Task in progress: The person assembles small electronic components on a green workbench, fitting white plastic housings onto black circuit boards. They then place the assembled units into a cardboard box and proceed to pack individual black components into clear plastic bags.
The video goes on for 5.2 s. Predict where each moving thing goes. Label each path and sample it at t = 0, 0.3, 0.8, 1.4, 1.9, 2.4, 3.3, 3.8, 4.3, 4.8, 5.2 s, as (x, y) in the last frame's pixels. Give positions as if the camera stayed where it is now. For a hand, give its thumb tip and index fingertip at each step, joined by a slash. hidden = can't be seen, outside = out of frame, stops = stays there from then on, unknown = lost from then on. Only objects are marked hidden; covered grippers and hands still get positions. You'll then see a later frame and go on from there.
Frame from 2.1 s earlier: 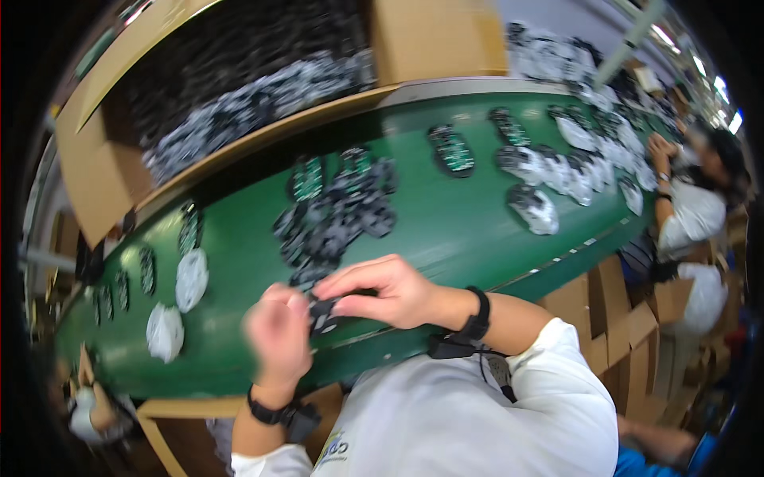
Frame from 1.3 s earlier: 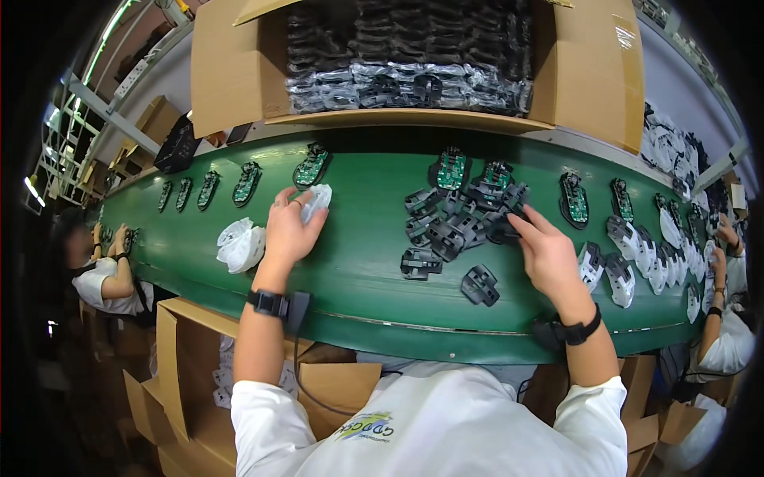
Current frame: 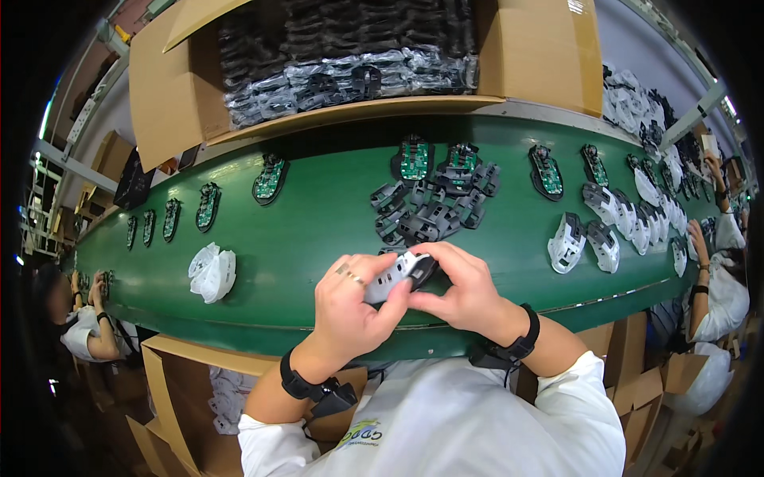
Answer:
white plastic mouse housing: (392, 277) (451, 252) (536, 215) stops
white plastic mouse housing: (211, 273) (211, 273) (222, 266) (256, 274) (202, 255) (292, 266) (362, 294) (356, 305) (504, 267) (504, 267) (467, 245)
white plastic mouse housing: hidden hidden hidden hidden hidden (204, 291) (204, 291) (204, 291) (219, 282) (253, 283) (323, 261)
black plastic button cover: (421, 270) (420, 267) (540, 192) stops
black plastic button cover: hidden hidden (460, 285) (467, 292) (420, 302) (386, 292) (369, 284) (356, 287) hidden hidden hidden
left hand: (402, 285)/(390, 258) (404, 262)/(393, 255) (227, 276)/(214, 257) (264, 286)/(242, 254) (202, 257)/(183, 247) (306, 281)/(285, 255) (390, 308)/(361, 263) (348, 261)/(351, 275) (240, 279)/(212, 247) (266, 295)/(250, 250) (320, 275)/(325, 229)
right hand: (404, 294)/(415, 246) (417, 280)/(413, 273) (476, 304)/(454, 273) (477, 312)/(469, 263) (433, 323)/(417, 279) (398, 314)/(386, 270) (371, 316)/(371, 272) (368, 292)/(367, 287) (463, 223)/(478, 172) (351, 313)/(343, 248) (454, 260)/(461, 217)

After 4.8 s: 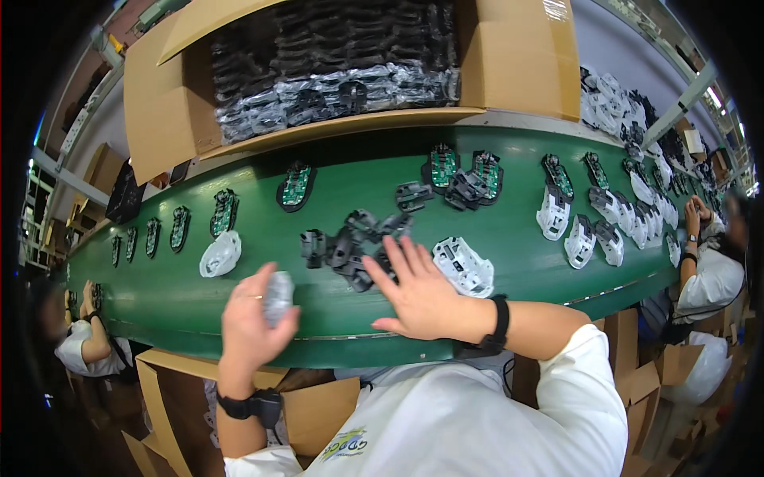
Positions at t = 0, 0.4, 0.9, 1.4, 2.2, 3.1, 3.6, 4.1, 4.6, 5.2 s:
white plastic mouse housing: (466, 268) (487, 249) (507, 247) (533, 246) stops
white plastic mouse housing: (277, 298) (350, 272) (397, 278) (333, 283) (338, 259) (349, 284) (479, 236) stops
white plastic mouse housing: (220, 254) (220, 254) (220, 254) (220, 254) (220, 254) (220, 254) (229, 253) (212, 231) (344, 265) (348, 275)
black plastic button cover: hidden hidden hidden (449, 213) (436, 250) (382, 277) (506, 215) stops
black plastic button cover: hidden hidden hidden hidden (379, 254) (379, 254) (379, 254) (399, 247) (401, 256) (359, 266)
left hand: (290, 311)/(271, 264) (346, 287)/(352, 239) (385, 293)/(402, 249) (348, 301)/(329, 254) (347, 267)/(338, 242) (367, 279)/(361, 265) (250, 237)/(236, 216) (230, 240)/(215, 228) (336, 251)/(345, 247) (371, 282)/(349, 249)
right hand: (379, 323)/(370, 258) (478, 263)/(484, 222) (470, 234)/(463, 209) (452, 246)/(446, 220) (431, 271)/(429, 240) (373, 303)/(371, 261) (472, 222)/(475, 217) (414, 254)/(413, 243) (418, 280)/(396, 248) (369, 296)/(360, 249)

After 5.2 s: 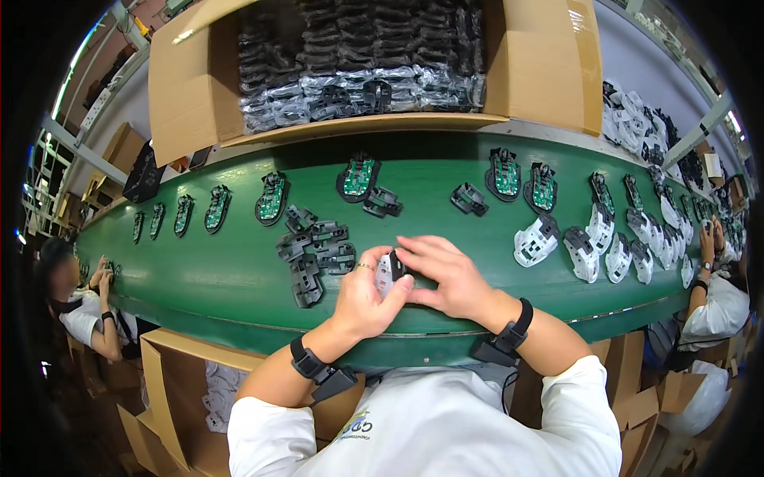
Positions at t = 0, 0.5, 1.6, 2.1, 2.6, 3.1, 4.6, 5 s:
white plastic mouse housing: (386, 274) (376, 296) hidden hidden hidden (577, 257) stops
white plastic mouse housing: hidden hidden hidden hidden hidden (214, 404) (222, 250) (222, 250)
black plastic button cover: (399, 266) (388, 282) hidden hidden hidden (572, 236) stops
black plastic button cover: (468, 199) (468, 199) hidden (348, 269) (425, 281) (447, 269) (469, 249) (487, 246)
left hand: (408, 284)/(388, 247) (380, 264)/(385, 261) outside (320, 397)/(293, 373) (347, 388)/(329, 383) (238, 437)/(224, 413) (285, 377)/(279, 370) (225, 376)/(225, 369)
right hand: (404, 298)/(401, 248) (406, 287)/(398, 264) (414, 212)/(399, 181) (379, 256)/(355, 230) (442, 280)/(425, 250) (446, 284)/(445, 246) (470, 266)/(466, 230) (475, 271)/(474, 232)

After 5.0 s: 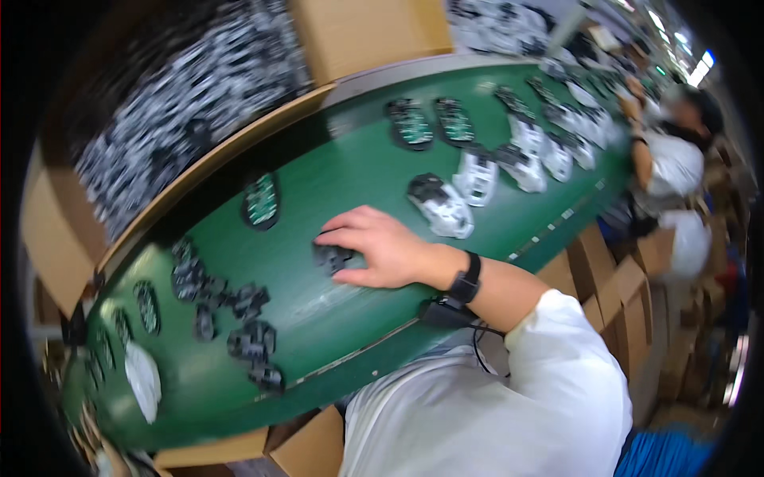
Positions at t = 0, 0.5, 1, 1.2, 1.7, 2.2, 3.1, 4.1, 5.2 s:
white plastic mouse housing: hidden hidden (268, 317) (265, 334) (251, 360) (271, 353) (369, 219) stops
white plastic mouse housing: (136, 374) (136, 374) (136, 374) (136, 374) (136, 374) (136, 374) (154, 341) (275, 324) (322, 286)
black plastic button cover: (335, 254) (369, 237) (330, 256) (310, 272) (308, 300) (323, 294) (425, 181) (425, 181) hidden
black plastic button cover: (248, 301) (248, 301) (248, 301) (248, 301) (248, 301) (248, 301) (275, 282) (306, 287) (324, 254)
left hand: (212, 458)/(210, 452) (235, 361)/(216, 350) (313, 315)/(283, 296) (297, 319)/(266, 274) (304, 323)/(272, 302) (322, 322)/(288, 301) (168, 338)/(149, 333) (293, 315)/(270, 293) (259, 301)/(235, 274)
right hand: (343, 278)/(323, 240) (380, 265)/(358, 229) (327, 258)/(315, 239) (324, 300)/(304, 253) (325, 328)/(297, 288) (320, 332)/(298, 284) (294, 289)/(279, 278) (310, 317)/(291, 267) (334, 241)/(340, 241)

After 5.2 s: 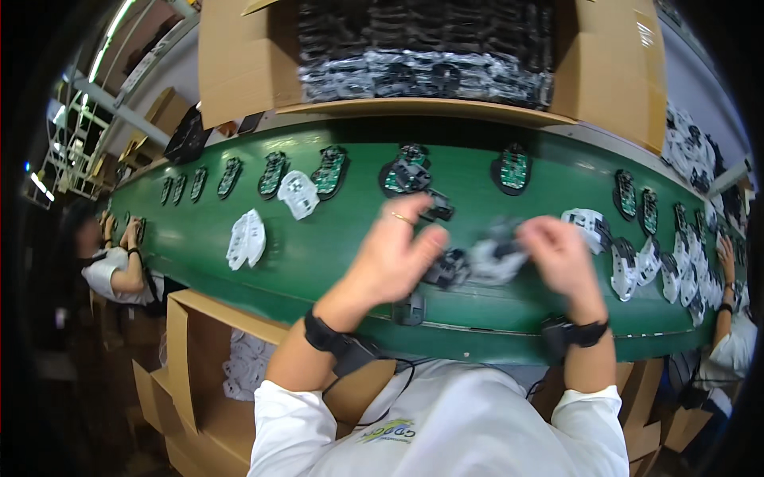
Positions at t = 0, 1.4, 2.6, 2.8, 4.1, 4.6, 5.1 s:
white plastic mouse housing: (494, 259) (584, 227) stops
white plastic mouse housing: (298, 193) (345, 175) (485, 224) (506, 232) (556, 225) stops
white plastic mouse housing: (252, 237) (252, 237) (252, 237) (252, 237) (426, 256) (415, 264) (421, 282)
black plastic button cover: (507, 236) (584, 203) stops
black plastic button cover: hidden (492, 231) (450, 266) (526, 221) (556, 202) stops
black plastic button cover: (448, 268) (448, 268) hidden hidden (453, 255) (440, 256) (434, 276)
left hand: (437, 236)/(425, 203) (358, 194)/(335, 163) (437, 255)/(432, 249) (456, 244)/(440, 210) (442, 268)/(428, 217) (445, 276)/(428, 226) (425, 270)/(424, 257)
right hand: (520, 232)/(519, 236) (490, 258)/(497, 212) (449, 275)/(453, 248) (515, 234)/(517, 226) (445, 290)/(460, 228) (431, 285)/(443, 237) (441, 284)/(443, 270)

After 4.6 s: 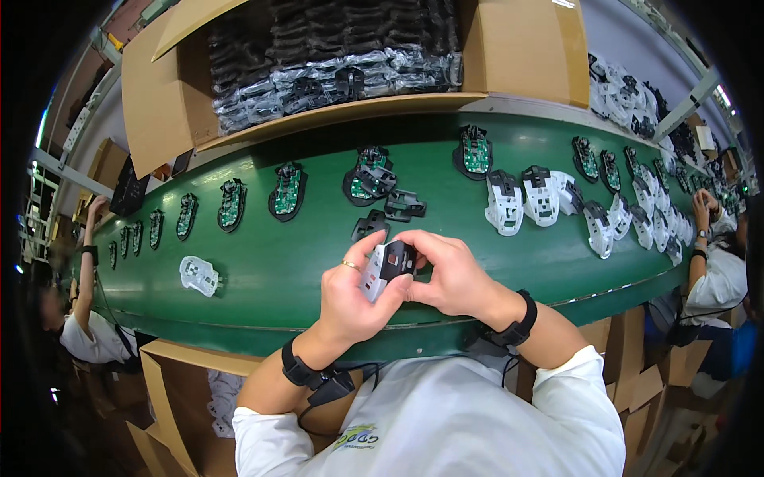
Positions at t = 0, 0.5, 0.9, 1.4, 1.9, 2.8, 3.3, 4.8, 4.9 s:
white plastic mouse housing: (375, 273) (385, 290) (494, 222) (494, 222) (494, 222) (494, 222) (494, 222) hidden hidden
white plastic mouse housing: (198, 275) (198, 275) (205, 268) (279, 255) (311, 252) (387, 272) (390, 266) hidden hidden
black plastic button cover: (399, 259) (397, 280) (434, 257) (476, 230) (512, 206) (512, 206) (512, 206) hidden hidden
black plastic button cover: (405, 205) (405, 205) (405, 205) (472, 229) (463, 249) (463, 263) (456, 279) hidden hidden
black plastic button cover: (370, 227) (370, 227) (370, 227) (370, 227) (370, 227) (370, 227) (370, 227) (457, 218) hidden
left hand: (408, 279)/(380, 231) (385, 277)/(382, 264) (211, 260)/(189, 244) (287, 261)/(275, 228) (306, 279)/(299, 245) (396, 283)/(386, 265) (384, 267)/(371, 281) (275, 408)/(259, 408) (284, 397)/(268, 394)
right hand: (396, 291)/(397, 240) (405, 288)/(404, 274) (423, 221)/(418, 193) (442, 238)/(443, 204) (427, 275)/(419, 228) (406, 298)/(403, 249) (385, 307)/(399, 263) (495, 196)/(455, 170) (486, 202)/(456, 176)

